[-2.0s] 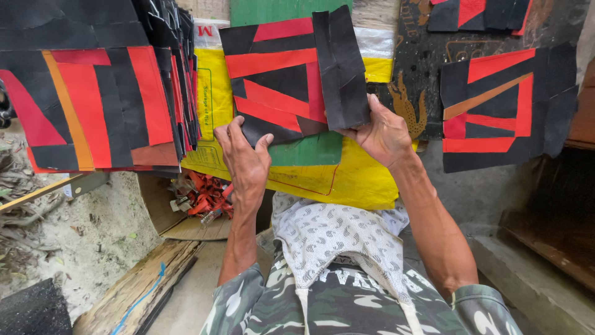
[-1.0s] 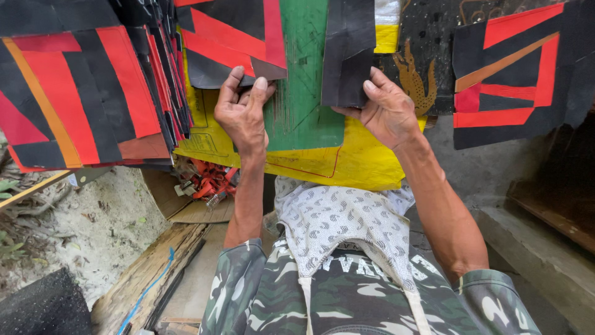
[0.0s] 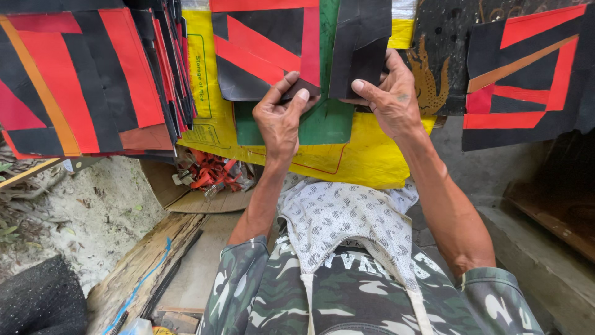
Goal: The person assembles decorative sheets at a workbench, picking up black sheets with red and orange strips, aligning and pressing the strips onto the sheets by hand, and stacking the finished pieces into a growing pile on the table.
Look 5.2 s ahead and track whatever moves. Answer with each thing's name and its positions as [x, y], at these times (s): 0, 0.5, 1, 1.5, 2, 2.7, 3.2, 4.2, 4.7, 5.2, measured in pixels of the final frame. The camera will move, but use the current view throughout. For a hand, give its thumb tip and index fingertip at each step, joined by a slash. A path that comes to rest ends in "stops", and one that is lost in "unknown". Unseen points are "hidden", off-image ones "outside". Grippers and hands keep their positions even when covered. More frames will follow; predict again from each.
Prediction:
black patchwork sheet with red and crimson strips: [267, 35] [273, 39] [275, 40] [275, 40] [275, 39] [275, 39] [274, 39] [273, 39] [274, 39] [280, 41]
left hand: [304, 91]/[297, 73] [310, 96]/[303, 78] [313, 97]/[305, 78] [313, 96]/[306, 78] [313, 96]/[305, 78] [317, 95]/[307, 76] stops
right hand: [353, 81]/[362, 48] [340, 91]/[357, 50] [338, 90]/[356, 48] [339, 90]/[356, 50] [338, 90]/[356, 51] [332, 94]/[383, 25] [333, 96]/[344, 65] stops

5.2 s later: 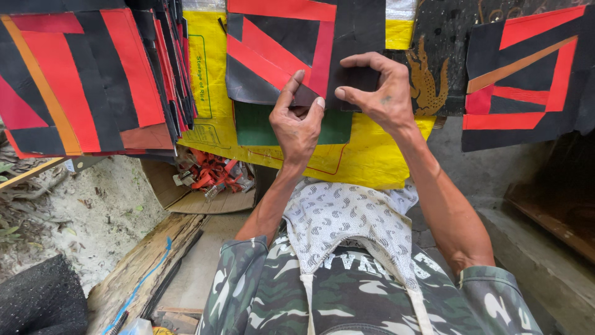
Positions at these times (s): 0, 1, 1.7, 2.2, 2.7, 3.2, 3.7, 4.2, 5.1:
left hand: [321, 99]/[301, 71] [319, 88]/[301, 68] [322, 86]/[304, 73] [326, 64]/[323, 45] [328, 51]/[320, 38] [327, 44]/[320, 34] [329, 46]/[319, 36] [331, 38]/[319, 36] [331, 41]/[319, 37]
right hand: [334, 94]/[342, 64] [336, 91]/[347, 66] [331, 94]/[344, 68] [351, 72]/[358, 35] [352, 72]/[359, 40] [357, 60]/[363, 27] [355, 59]/[362, 28] [354, 58]/[360, 31] [351, 34]/[380, 23]

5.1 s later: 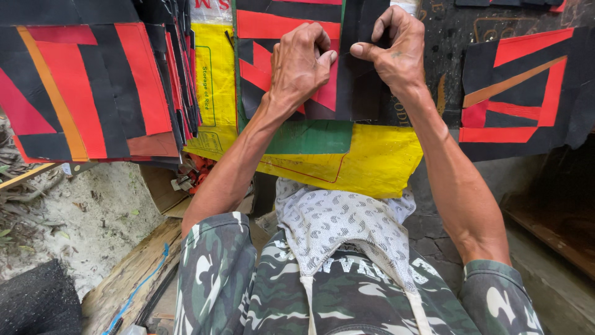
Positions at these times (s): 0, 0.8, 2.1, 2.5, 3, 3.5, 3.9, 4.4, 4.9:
black patchwork sheet with red and crimson strips: [288, 59] [289, 56] [285, 67] [285, 68] [292, 68] [293, 70] [294, 71] stops
wide black strip: [363, 59] [364, 57] [361, 66] [361, 67] [365, 66] [366, 69] [367, 72] stops
left hand: [333, 54]/[322, 50] [332, 31]/[323, 6] [330, 50]/[335, 9] [327, 52]/[333, 9] [334, 50]/[339, 12] [342, 47]/outside [343, 48]/outside [345, 51]/[362, 9] [350, 39]/[369, 1]
right hand: [351, 47]/[380, 38] [355, 50]/[364, 37] [342, 60]/[350, 34] [344, 59]/[351, 35] [346, 49]/[354, 19] [347, 50]/[357, 21] [351, 54]/[359, 29] [350, 40]/[362, 12] [358, 41]/[367, 17]

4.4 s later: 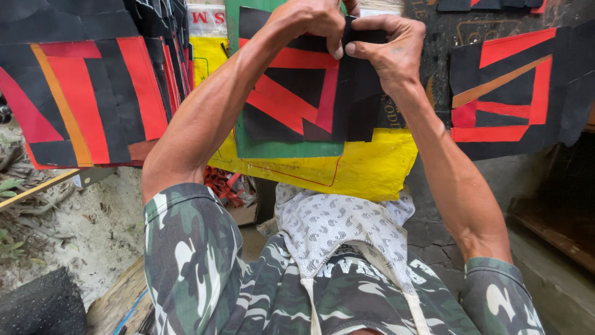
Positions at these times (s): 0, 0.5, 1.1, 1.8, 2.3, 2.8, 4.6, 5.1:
black patchwork sheet with red and crimson strips: [291, 81] [293, 80] [294, 82] [293, 83] [293, 83] [293, 84] [281, 82] [275, 69]
wide black strip: [360, 79] [362, 81] [361, 82] [362, 84] [362, 84] [362, 84] [348, 66] [343, 64]
left hand: [338, 58]/[353, 19] [343, 47]/[359, 11] [343, 42]/[355, 11] [343, 26]/[352, 13] [344, 28]/[353, 15] [341, 41]/[350, 13] [320, 47]/[322, 13] [313, 83]/[313, 60]
right hand: [342, 48]/[351, 20] [349, 48]/[357, 26] [348, 42]/[362, 20] [352, 40]/[364, 21] [352, 39]/[364, 23] [347, 50]/[361, 13] [331, 59]/[347, 18] [333, 65]/[356, 12]

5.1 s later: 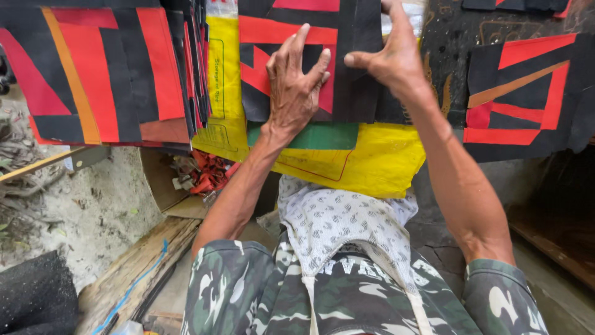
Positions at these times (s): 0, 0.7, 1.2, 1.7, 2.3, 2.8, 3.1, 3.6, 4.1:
black patchwork sheet with red and crimson strips: [288, 58] [306, 64] [298, 72] [302, 65] [299, 70] [321, 86] [330, 93] [332, 96] [335, 95]
wide black strip: [358, 58] [372, 87] [366, 90] [367, 79] [364, 81] [351, 26] stops
left hand: [326, 75]/[327, 51] [312, 111]/[309, 104] [336, 109]/[315, 94] [326, 116]/[323, 111] [336, 127]/[334, 125] [290, 99]/[282, 80] [274, 102]/[264, 85] [274, 106]/[270, 94] [299, 135]/[294, 114]
right hand: [347, 58]/[376, 4] [360, 90]/[363, 60] [345, 93]/[355, 67] [361, 89]/[365, 65] [342, 107]/[358, 79] unknown

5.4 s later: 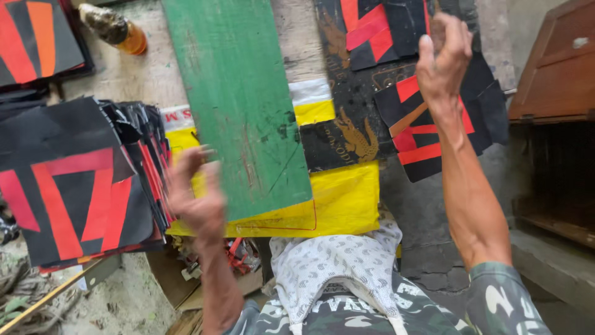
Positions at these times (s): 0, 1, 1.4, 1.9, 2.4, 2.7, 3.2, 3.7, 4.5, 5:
red and black patchwork sheet with blue strip: [381, 23] [265, 119] [268, 116] [236, 114] [240, 129] [239, 130] [243, 129] [243, 131] [233, 134] [229, 134]
black strip of overlapping patches: [407, 19] [282, 108] [282, 96] [335, 115] [333, 115] [321, 123] [300, 117] [300, 116] [304, 119] [303, 119]
left hand: [204, 170]/[194, 160] [259, 161]/[239, 139] [267, 159]/[267, 135] [204, 129]/[199, 124] [255, 176]/[225, 155] [295, 157]/[275, 136] [250, 178]/[214, 171] [242, 179]/[214, 179] [264, 167]/[244, 156] [268, 163]/[242, 152]
right hand: [423, 41]/[434, 22] [299, 131]/[306, 91] [315, 129]/[306, 94] [341, 140]/[341, 114] [331, 151]/[334, 125] [324, 155]/[325, 138] [312, 149]/[306, 125] [319, 138]/[307, 123] [325, 134]/[314, 121] [323, 135]/[313, 121]

